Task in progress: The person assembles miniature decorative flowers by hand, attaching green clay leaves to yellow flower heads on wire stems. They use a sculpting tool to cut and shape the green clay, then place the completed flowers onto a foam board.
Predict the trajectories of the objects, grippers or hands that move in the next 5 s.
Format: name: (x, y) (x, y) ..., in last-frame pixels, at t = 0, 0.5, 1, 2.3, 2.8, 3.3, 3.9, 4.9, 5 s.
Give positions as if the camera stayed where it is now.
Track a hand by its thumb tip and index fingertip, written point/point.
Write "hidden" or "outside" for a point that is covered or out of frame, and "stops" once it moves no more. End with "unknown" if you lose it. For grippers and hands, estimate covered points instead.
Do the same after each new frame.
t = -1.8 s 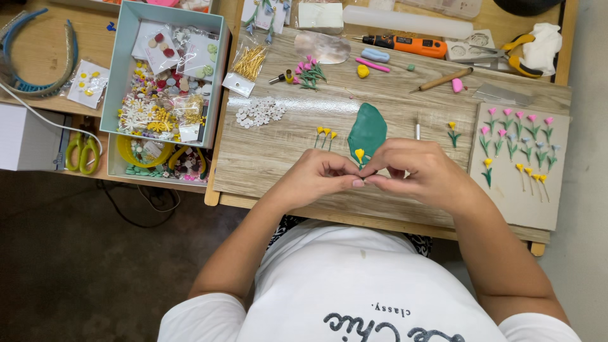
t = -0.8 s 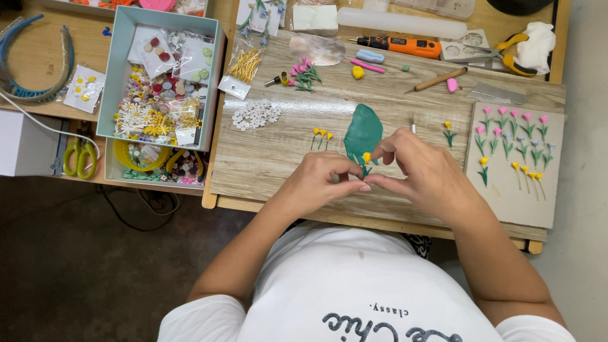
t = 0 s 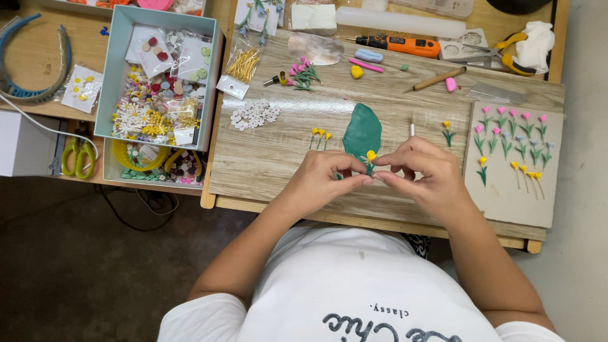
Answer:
yellow clay tulip with green leaves: (371, 162) (372, 160) (376, 157) (381, 168) (398, 152) (390, 142) (397, 143) (394, 160) (403, 158)
left hand: (368, 180)/(370, 175) (371, 177)/(371, 174) (377, 178)/(379, 172) (375, 189)/(374, 186) (383, 170)/(383, 162) (384, 160)/(384, 154) (387, 155)/(393, 156) (383, 183)/(398, 167) (376, 180)/(393, 166)
right hand: (375, 173)/(377, 162) (375, 171)/(377, 165) (384, 179)/(388, 160) (379, 174)/(380, 168) (396, 154)/(400, 151) (400, 165)/(397, 133) (385, 167)/(379, 143) (378, 178)/(377, 144) (379, 176)/(379, 144)

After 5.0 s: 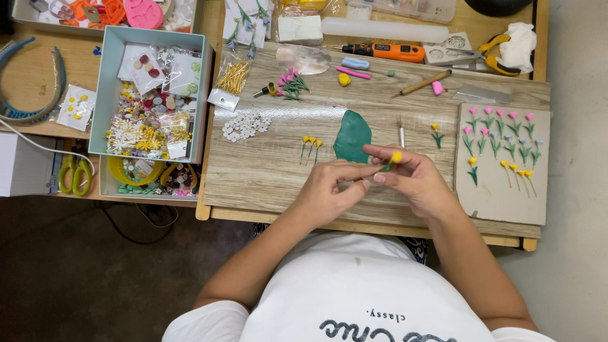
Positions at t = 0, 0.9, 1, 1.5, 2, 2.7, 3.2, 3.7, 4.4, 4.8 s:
yellow clay tulip with green leaves: (390, 162) (387, 158) (386, 156) (384, 157) (379, 153) (392, 157) stops
left hand: (364, 185)/(380, 170) (363, 182)/(375, 169) (362, 181)/(376, 169) (361, 177)/(375, 166) (366, 175)/(376, 174) (373, 177)/(378, 166) (379, 173)/(378, 164) (375, 173)/(375, 164) (378, 172)/(379, 162) (380, 173)/(379, 163)
right hand: (368, 181)/(367, 149) (371, 176)/(372, 149) (373, 175)/(375, 150) (374, 173)/(376, 154) (372, 173)/(375, 152) (380, 171)/(380, 149) (383, 173)/(387, 154) (388, 168)/(393, 157) (383, 166)/(389, 158) (388, 167)/(393, 160)

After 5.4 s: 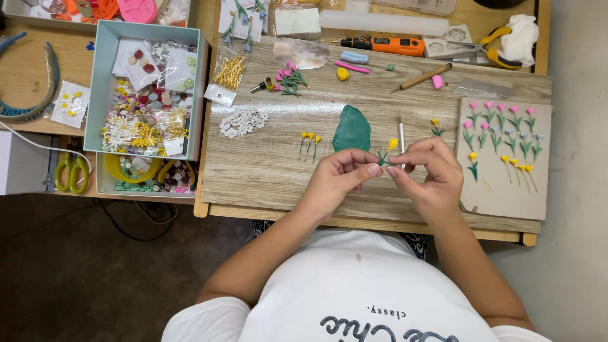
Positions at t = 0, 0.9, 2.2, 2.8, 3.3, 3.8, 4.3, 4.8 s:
yellow clay tulip with green leaves: (388, 152) (389, 154) (389, 150) (393, 157) (398, 155) (391, 153) (389, 152) (401, 164)
left hand: (377, 169)/(377, 160) (379, 170)/(380, 162) (375, 164)/(383, 161) (376, 168)/(384, 167) (382, 171)/(386, 166) (383, 174)/(387, 174) (382, 173)/(386, 175) (385, 182)/(393, 184)
right hand: (388, 165)/(394, 157) (388, 164)/(408, 166) (405, 159)/(401, 159) (389, 167)/(389, 161) (393, 162)/(395, 159) (399, 162)/(396, 154) (394, 165)/(387, 161) (394, 175)/(384, 168)

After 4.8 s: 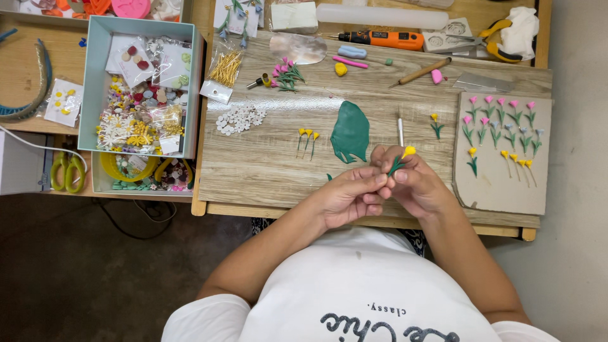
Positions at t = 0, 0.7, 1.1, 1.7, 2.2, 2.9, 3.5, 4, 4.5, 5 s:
yellow clay tulip with green leaves: (400, 160) (398, 157) (394, 153) (394, 154) (391, 152) (380, 145) (381, 147) (384, 154) (375, 164) (375, 169)
left hand: (384, 178)/(392, 180) (386, 176)/(391, 177) (384, 174)/(388, 174) (386, 175)/(390, 174) (384, 173)/(389, 170) (369, 162)/(368, 160) (372, 164)/(362, 164) (384, 172)/(366, 165) (373, 145)/(379, 138) (377, 159)/(383, 145)
right hand: (393, 171)/(383, 164) (393, 167)/(379, 160) (399, 162)/(397, 152) (400, 160)/(399, 157) (401, 157)/(398, 150) (398, 153)/(400, 117) (408, 142)/(378, 123) (420, 134)/(372, 129) (424, 137)/(367, 138) (419, 140)/(377, 129)

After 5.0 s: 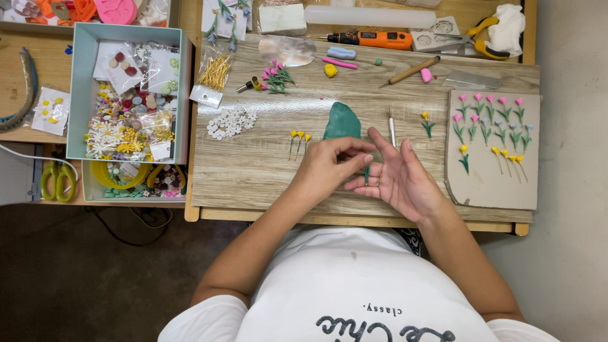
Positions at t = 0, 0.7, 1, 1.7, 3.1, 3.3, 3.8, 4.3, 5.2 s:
yellow clay tulip with green leaves: (367, 170) (366, 169) (366, 168) (365, 162) (372, 154) (373, 154) (376, 152) (391, 152) (467, 144)
left hand: (368, 160)/(373, 146) (367, 153)/(369, 144) (368, 154)/(369, 145) (365, 149)/(365, 140) (333, 132)/(390, 153) (333, 132)/(390, 151) (335, 132)/(394, 151) (355, 130)/(412, 151) (418, 129)/(452, 156)
right hand: (409, 140)/(368, 130) (367, 164)/(367, 158) (370, 160)/(370, 159) (381, 158)/(373, 158) (377, 169)/(382, 174) (377, 169)/(384, 175) (379, 166)/(384, 172) (396, 166)/(402, 171) (477, 159)/(480, 164)

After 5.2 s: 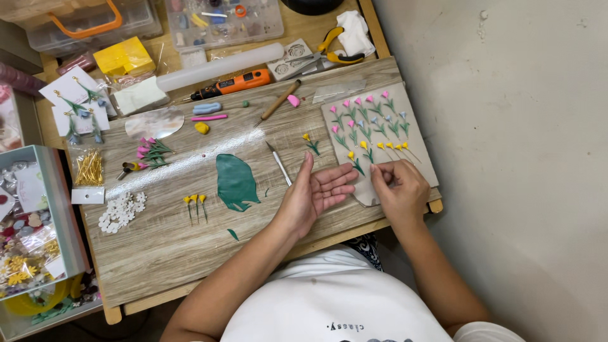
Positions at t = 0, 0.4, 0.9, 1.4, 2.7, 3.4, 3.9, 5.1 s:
yellow clay tulip with green leaves: (367, 152) (375, 154) (394, 163) stops
yellow clay tulip with green leaves: (311, 143) (311, 143) (311, 143) (391, 151) (405, 173) stops
left hand: (307, 153)/(352, 168) (312, 151)/(356, 167) (312, 154)/(349, 161) (330, 154)/(367, 160) (356, 145)/(386, 161) (308, 185)/(306, 183) (215, 189)/(221, 181) (198, 208)/(190, 207)
right hand: (373, 166)/(377, 170) (379, 171)/(383, 174) (373, 172)/(376, 168) (395, 169)/(400, 170) (416, 176)/(420, 180) (325, 183)/(326, 182) (268, 198)/(263, 189) (229, 226)/(228, 223)

